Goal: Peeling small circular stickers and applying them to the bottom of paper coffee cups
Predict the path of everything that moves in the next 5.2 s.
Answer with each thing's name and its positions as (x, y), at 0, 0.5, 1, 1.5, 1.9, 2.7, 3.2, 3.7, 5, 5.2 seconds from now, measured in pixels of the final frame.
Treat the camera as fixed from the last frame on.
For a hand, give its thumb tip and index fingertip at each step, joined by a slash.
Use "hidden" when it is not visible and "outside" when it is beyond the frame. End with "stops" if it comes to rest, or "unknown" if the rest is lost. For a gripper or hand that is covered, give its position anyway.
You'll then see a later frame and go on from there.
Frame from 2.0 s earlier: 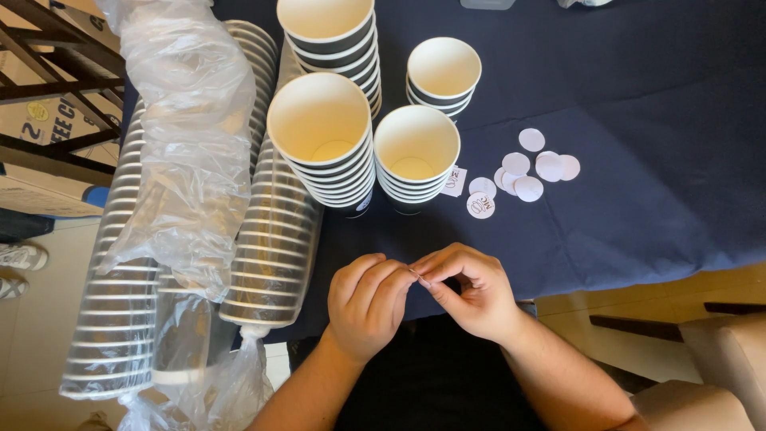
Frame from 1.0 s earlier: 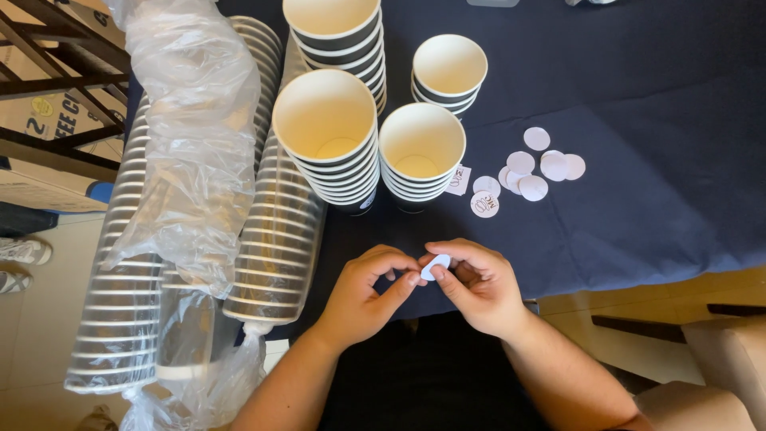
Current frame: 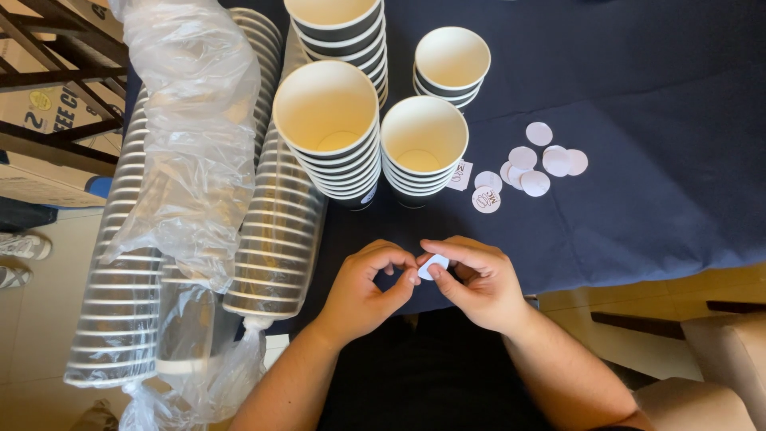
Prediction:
round white MC logo sticker: (433, 267) (433, 267) (433, 268) (432, 269) (430, 269) (415, 272) (416, 260) (420, 259) (424, 317) (445, 251)
round white sticker backing paper: hidden hidden hidden hidden hidden hidden hidden (441, 246) (511, 191) (511, 191)
left hand: (416, 273)/(416, 270) (416, 271)/(419, 269) (418, 276)/(420, 275) (417, 279)/(418, 275) (415, 279)/(415, 273) (413, 276)/(409, 273) (420, 279)/(413, 268) (413, 264)/(408, 262) (423, 300)/(395, 252) (417, 268)/(395, 233)
right hand: (429, 269)/(421, 244) (429, 268)/(421, 246) (427, 271)/(419, 247) (427, 272)/(419, 248) (426, 272)/(418, 251) (419, 272)/(419, 272) (424, 270)/(426, 274) (456, 239)/(457, 243) (433, 310)/(431, 313) (462, 248)/(460, 253)

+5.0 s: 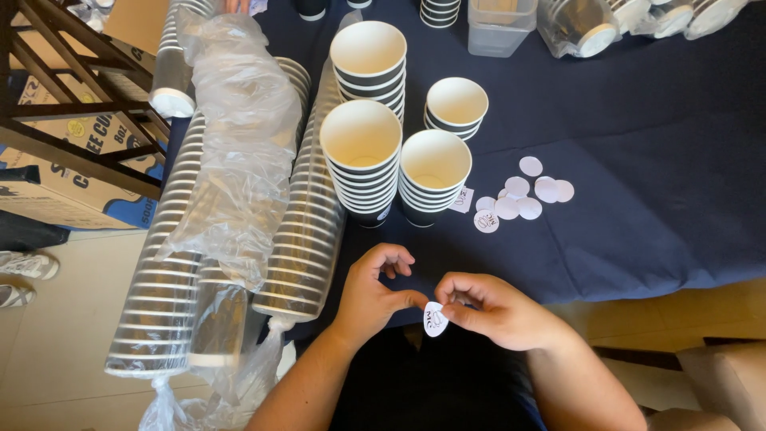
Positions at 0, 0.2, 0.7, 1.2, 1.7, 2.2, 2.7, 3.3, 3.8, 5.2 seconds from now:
round white MC logo sticker: (434, 318) (453, 260) (465, 267) (476, 313) (463, 324) (451, 307) (452, 312) (430, 302) (430, 302) (425, 307)
short stack of black paper cups: (433, 177) (433, 177) (426, 200) (416, 244) (444, 266) (431, 260) (420, 264) stops
single black paper cup: (423, 220) (423, 220) (420, 242) (422, 285) (416, 303) (418, 298) (412, 304) (419, 295) (419, 295) (417, 301)
left hand: (433, 305)/(408, 262) (429, 275)/(410, 244) (431, 278)/(392, 215) (430, 300)/(418, 242) (429, 323)/(410, 265) (431, 319)/(412, 237) (424, 310)/(434, 265) (404, 281)/(426, 241) (408, 286)/(419, 237) (420, 301)/(431, 257)
right hand: (443, 311)/(442, 314) (468, 257)/(466, 262) (476, 258)/(476, 265) (482, 303)/(479, 305) (481, 315)/(480, 314) (467, 294)/(452, 288) (462, 309)/(452, 295) (440, 302)/(450, 289) (442, 302)/(450, 290) (445, 292)/(457, 294)

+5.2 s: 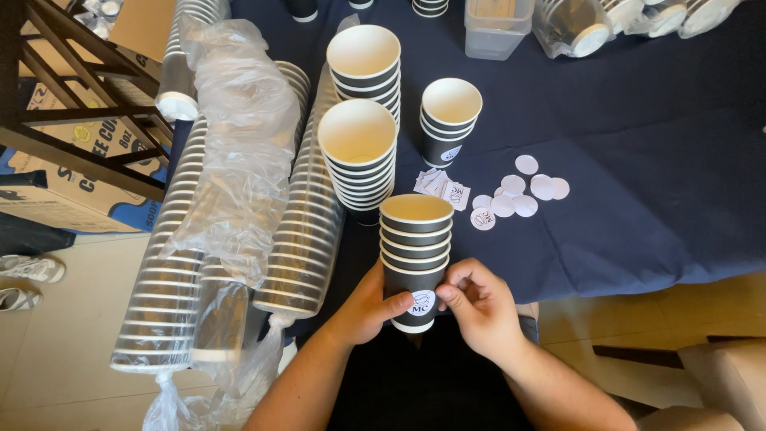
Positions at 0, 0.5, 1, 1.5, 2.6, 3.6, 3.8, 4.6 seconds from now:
short stack of black paper cups: (415, 257) (410, 278) (392, 322) (338, 316) (379, 275) (406, 236) stops
single black paper cup: (413, 299) (435, 317) (440, 318) (464, 249) (457, 98) stops
round white MC logo sticker: (482, 219) (482, 219) (482, 219) (482, 219) (482, 219) (497, 222) (484, 233) (438, 306)
left hand: (414, 297)/(426, 255) (420, 336)/(419, 280) (421, 353)/(391, 275) (379, 328)/(322, 270) (416, 300)/(362, 245) (415, 276)/(372, 230) (414, 276)/(371, 232) (420, 294)/(414, 288)
right hand: (440, 289)/(452, 291) (406, 335)/(429, 252) (409, 337)/(422, 281) (470, 273)/(466, 217) (465, 135)/(523, 71) (499, 227)/(493, 222) (487, 228)/(480, 232) (432, 305)/(439, 303)

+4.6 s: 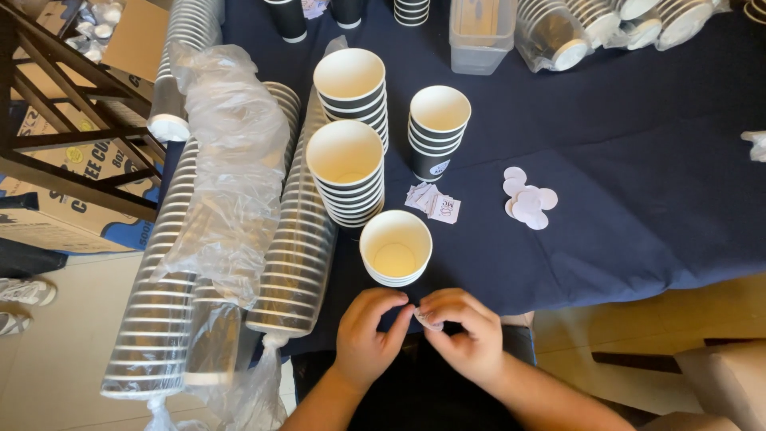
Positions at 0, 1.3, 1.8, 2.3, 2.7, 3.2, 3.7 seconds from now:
round white MC logo sticker: (427, 320) (413, 316) (413, 315) (414, 312) (419, 313) (421, 320) (419, 322)
left hand: (410, 307)/(405, 301) (408, 312)/(407, 312) stops

